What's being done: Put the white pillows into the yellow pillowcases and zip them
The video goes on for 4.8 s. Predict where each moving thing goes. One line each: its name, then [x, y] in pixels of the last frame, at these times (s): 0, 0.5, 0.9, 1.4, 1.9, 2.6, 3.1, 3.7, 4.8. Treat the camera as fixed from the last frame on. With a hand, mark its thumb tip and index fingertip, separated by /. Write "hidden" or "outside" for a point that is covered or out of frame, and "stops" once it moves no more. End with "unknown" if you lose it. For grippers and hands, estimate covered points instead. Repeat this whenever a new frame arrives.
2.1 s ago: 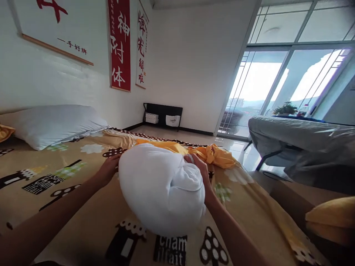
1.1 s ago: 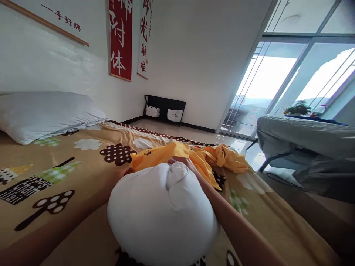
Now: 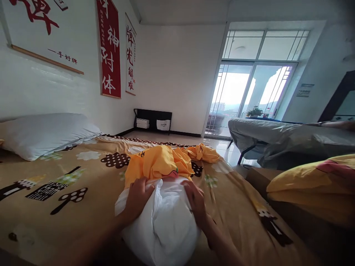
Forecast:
white pillow: [162, 218] [185, 219] [174, 200] [178, 192] [185, 189] [193, 183] [193, 184] [201, 178] [172, 192]
yellow pillowcase with pink print: [159, 163] [160, 161] [162, 157] [163, 155] [165, 152] [169, 151] [171, 150] [174, 147] [157, 157]
left hand: [152, 185]/[150, 185] [155, 179]/[154, 178] [146, 164]/[143, 165] [144, 173]/[149, 166] [156, 168]/[157, 164] [155, 167]/[158, 164] [154, 165]/[157, 163] [161, 160]/[164, 163] [175, 163]/[171, 160]

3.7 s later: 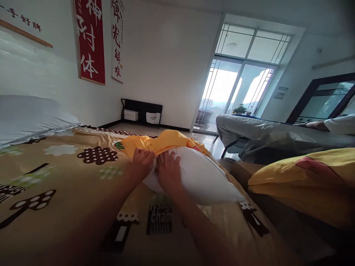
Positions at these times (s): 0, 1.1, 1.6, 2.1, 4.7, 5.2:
white pillow: [191, 176] [159, 195] [162, 195] [158, 201] [114, 188] [136, 201]
yellow pillowcase with pink print: [164, 142] [143, 152] [139, 156] [133, 152] hidden [128, 157]
left hand: [148, 156]/[151, 160] [164, 160]/[159, 156] [109, 119]/[100, 131] [155, 165]/[155, 167] unknown
right hand: [157, 167]/[159, 154] [155, 218]/[157, 198] [153, 223]/[153, 204] [141, 239]/[136, 216] [113, 173]/[122, 173] [148, 189]/[146, 185]

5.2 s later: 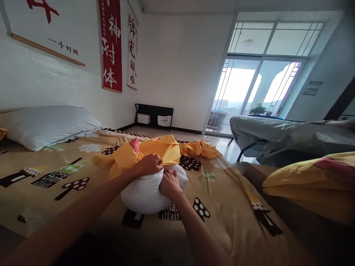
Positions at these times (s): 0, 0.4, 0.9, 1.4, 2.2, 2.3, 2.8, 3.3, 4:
white pillow: [151, 189] [154, 187] [150, 182] [147, 181] [149, 175] [148, 173] [154, 166] [167, 154] [153, 157]
yellow pillowcase with pink print: [144, 152] [144, 152] [145, 152] [146, 150] [138, 150] [139, 148] [140, 140] [191, 130] [177, 138]
right hand: [160, 181]/[158, 178] [163, 174]/[163, 170] [144, 180]/[149, 167] [139, 181]/[146, 169] [139, 171]/[144, 162] [138, 175]/[142, 164] [170, 164]/[175, 160] [171, 139]/[185, 142] [153, 147]/[155, 140]

